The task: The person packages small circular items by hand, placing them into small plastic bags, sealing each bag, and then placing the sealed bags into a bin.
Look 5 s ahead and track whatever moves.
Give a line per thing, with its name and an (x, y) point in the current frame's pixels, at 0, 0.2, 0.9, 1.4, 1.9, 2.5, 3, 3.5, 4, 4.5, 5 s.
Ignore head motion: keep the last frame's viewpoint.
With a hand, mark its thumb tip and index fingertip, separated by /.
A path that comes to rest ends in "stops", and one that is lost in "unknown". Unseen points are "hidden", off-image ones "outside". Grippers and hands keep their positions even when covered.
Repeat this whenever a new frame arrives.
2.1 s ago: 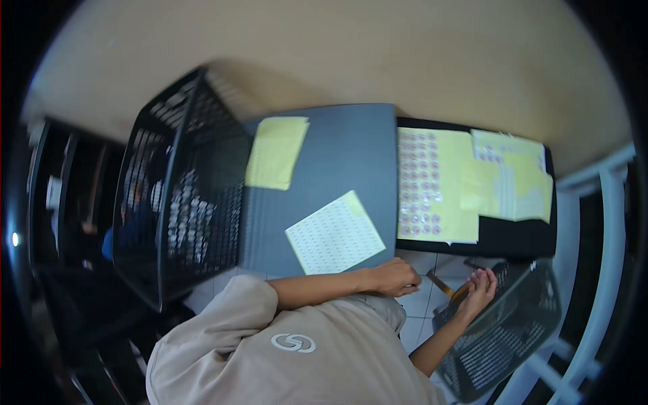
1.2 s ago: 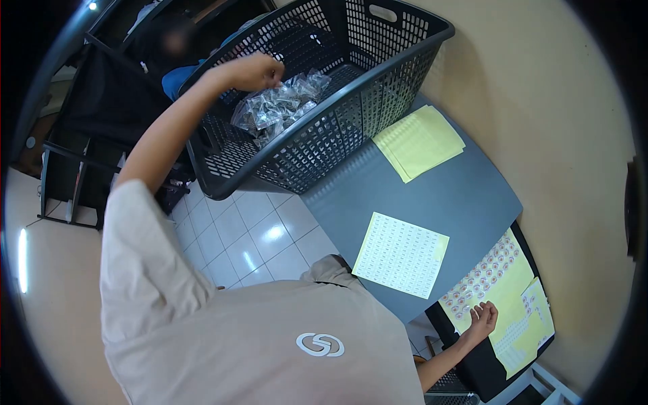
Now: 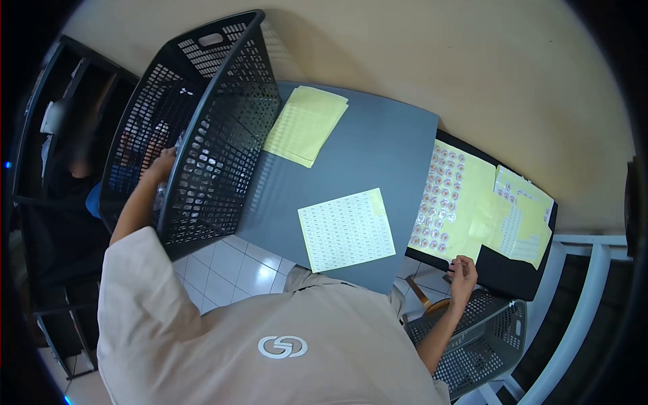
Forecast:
clear zip bag of dark pieces: hidden (166, 123) (281, 214) (341, 231) (329, 255) (311, 222) (308, 223) (316, 231) (338, 240) (348, 240) (359, 209)
round white and orange sticker: (441, 248) (441, 248) (441, 248) (441, 248) (441, 248) (441, 248) (441, 248) (441, 248) (441, 249) (442, 249) (441, 233)
left hand: (172, 173)/(176, 165) (159, 120)/(161, 117) (272, 214)/(269, 206) (322, 218)/(328, 221) (337, 244)/(334, 255) (300, 195)/(298, 207) (303, 211)/(299, 223) (313, 218)/(310, 228) (334, 227)/(330, 237) (343, 222)/(339, 234) (338, 185)/(348, 188)
right hand: (457, 260)/(457, 258) (455, 254)/(454, 253) (411, 219)/(410, 209) (339, 242)/(342, 229) (340, 250)/(342, 248) (388, 257)/(387, 260) (457, 236)/(458, 238) (445, 249)/(448, 250) (445, 249)/(446, 251) (445, 249)/(445, 251) (445, 239)/(446, 235)

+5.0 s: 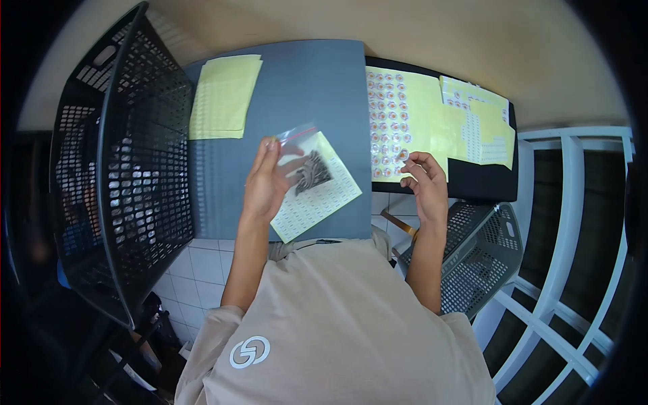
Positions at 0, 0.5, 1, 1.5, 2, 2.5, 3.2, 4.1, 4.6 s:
clear zip bag of dark pieces: (305, 159) (303, 131) (302, 132) (300, 133) (301, 134) (300, 133) (319, 151) (309, 158) (303, 188)
round white and orange sticker: (403, 157) (304, 154) (305, 154) (308, 152) (312, 148) (309, 149) (323, 165) (310, 171) (304, 199)
left hand: (273, 142)/(284, 141) (267, 117)/(279, 118) (266, 117)/(284, 113) (266, 118)/(285, 115) (302, 138)/(289, 118) (305, 144)/(278, 114) (318, 157)/(298, 123) (307, 169)/(292, 147) (302, 194)/(296, 176)
right hand: (410, 161)/(410, 157) (347, 178)/(320, 158) (350, 173)/(322, 156) (343, 169)/(322, 154) (330, 176)/(322, 152) (331, 176)/(326, 150) (333, 159)/(330, 142) (319, 176)/(318, 155) (308, 197)/(308, 186)

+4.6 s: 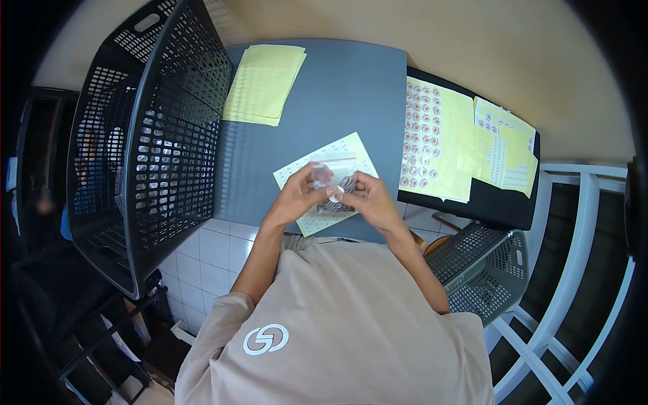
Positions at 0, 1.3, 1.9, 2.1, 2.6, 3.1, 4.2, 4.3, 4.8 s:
clear zip bag of dark pieces: (334, 184) (344, 204) (341, 205) (339, 206) (339, 206) (327, 205) (363, 162) (363, 164) (356, 172)
sheet of small white labels: (329, 183) (366, 180) (364, 178) (362, 178) (360, 177) (348, 164) (335, 160) stops
tiny white label: hidden hidden hidden (405, 174) (411, 180) (411, 175) (366, 164) (359, 159) (355, 158)
left hand: (333, 190)/(330, 172) (363, 170)/(365, 180) (355, 161)/(360, 178) (352, 161)/(358, 178) (350, 159)/(357, 178) (331, 154)/(343, 176) (347, 143)/(361, 145) (352, 146)/(365, 149) (353, 153)/(363, 157)
right hand: (339, 194)/(339, 183) (398, 183)/(412, 168) (405, 174)/(409, 172) (406, 174)/(410, 172) (408, 175)/(410, 174) (411, 173)/(412, 172) (376, 163)/(381, 160) (368, 163)/(374, 160) (366, 158)/(372, 158)

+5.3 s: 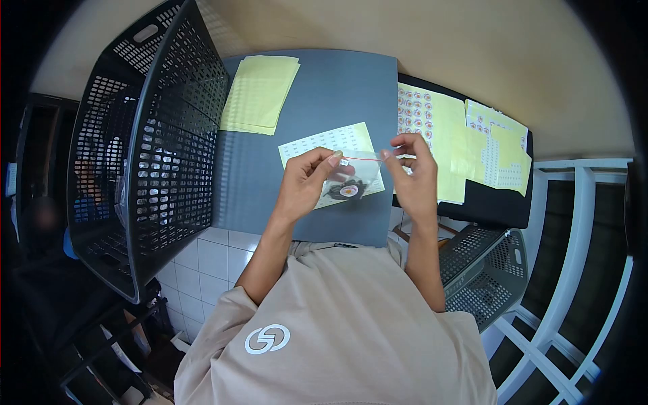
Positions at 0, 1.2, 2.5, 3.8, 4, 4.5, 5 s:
clear zip bag of dark pieces: (352, 177) (369, 181) hidden hidden hidden hidden hidden
round white and orange sticker: (348, 190) (364, 195) hidden hidden hidden hidden hidden
left hand: (337, 156)/(347, 159) (360, 154)/(363, 158) (344, 165)/(342, 152) (51, 188)/(67, 193) (124, 163)/(126, 157) (143, 172)/(144, 154) (34, 129)/(44, 119)
right hand: (383, 155)/(394, 143) (426, 212)/(426, 214) (468, 261)/(463, 260) (474, 171)/(474, 171) (494, 153)/(491, 153) (484, 191)/(480, 192) (451, 173)/(450, 174)

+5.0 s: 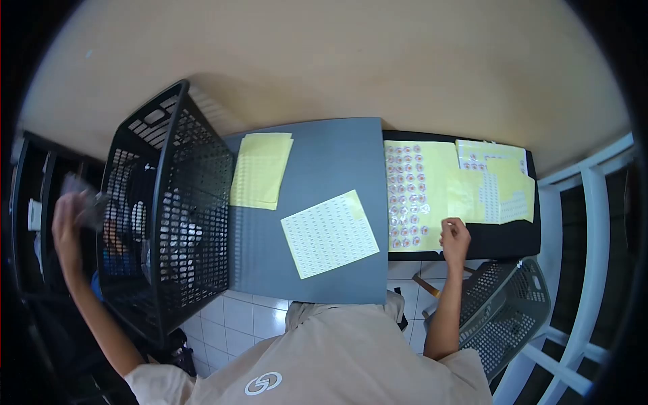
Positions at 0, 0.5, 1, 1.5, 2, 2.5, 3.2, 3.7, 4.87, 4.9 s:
clear zip bag of dark pieces: (83, 201) (237, 284) (325, 260) (331, 256) (334, 227) (334, 227) (328, 255) (318, 248) (343, 246) (343, 246)
round white and orange sticker: (424, 230) (424, 230) (424, 230) (422, 245) (422, 239) (445, 206) (351, 196) (349, 208) (381, 195) (381, 195)
left hand: (68, 203)/(75, 195) (213, 288)/(221, 277) (311, 239)/(321, 242) (316, 235)/(327, 238) (305, 211)/(325, 208) (312, 212)/(326, 210) (323, 230)/(322, 237) (298, 220)/(302, 236) (319, 238)/(328, 230) (318, 238)/(327, 231)
right hand: (444, 223)/(443, 224) (430, 214)/(434, 205) (424, 239)/(433, 231) (429, 235)/(430, 234) (426, 235)/(428, 234) (438, 218)/(450, 209) (342, 236)/(365, 197) (337, 235)/(357, 207) (363, 232)/(391, 196) (364, 232)/(392, 195)

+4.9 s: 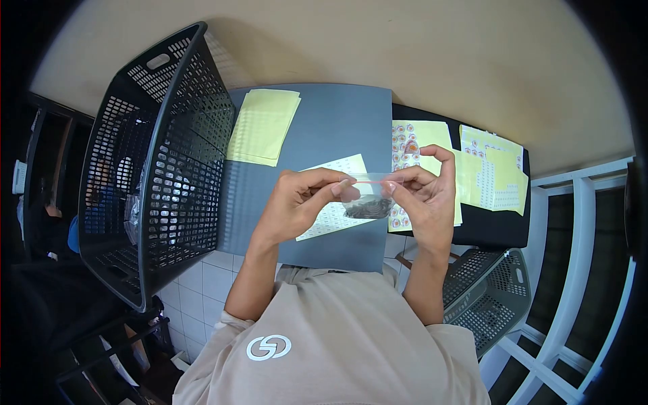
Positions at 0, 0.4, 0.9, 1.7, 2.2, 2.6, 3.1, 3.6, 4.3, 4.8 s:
clear zip bag of dark pieces: (367, 196) (363, 190) (340, 149) (338, 150) (336, 152) (338, 154) (337, 155) (351, 171) (361, 179) (355, 188)
round white and orange sticker: (411, 149) (409, 144) (356, 161) (348, 163) (347, 167) (345, 166) (343, 169) (353, 181) (363, 189) (352, 199)
left hand: (340, 186)/(350, 180) (354, 190)/(366, 180) (320, 147)/(338, 134) (318, 148)/(335, 134) (316, 149)/(333, 134) (338, 162)/(337, 136) (336, 162)/(330, 138) (346, 172)/(348, 148) (355, 188)/(354, 189) (349, 188)/(352, 184)
right hand: (391, 183)/(419, 151) (389, 175)/(415, 148) (411, 199)/(368, 169) (403, 194)/(358, 171) (401, 198)/(358, 174) (396, 195)/(355, 172) (379, 200)/(356, 179) (360, 185)/(366, 171) (370, 185)/(371, 183) (363, 193)/(364, 192)

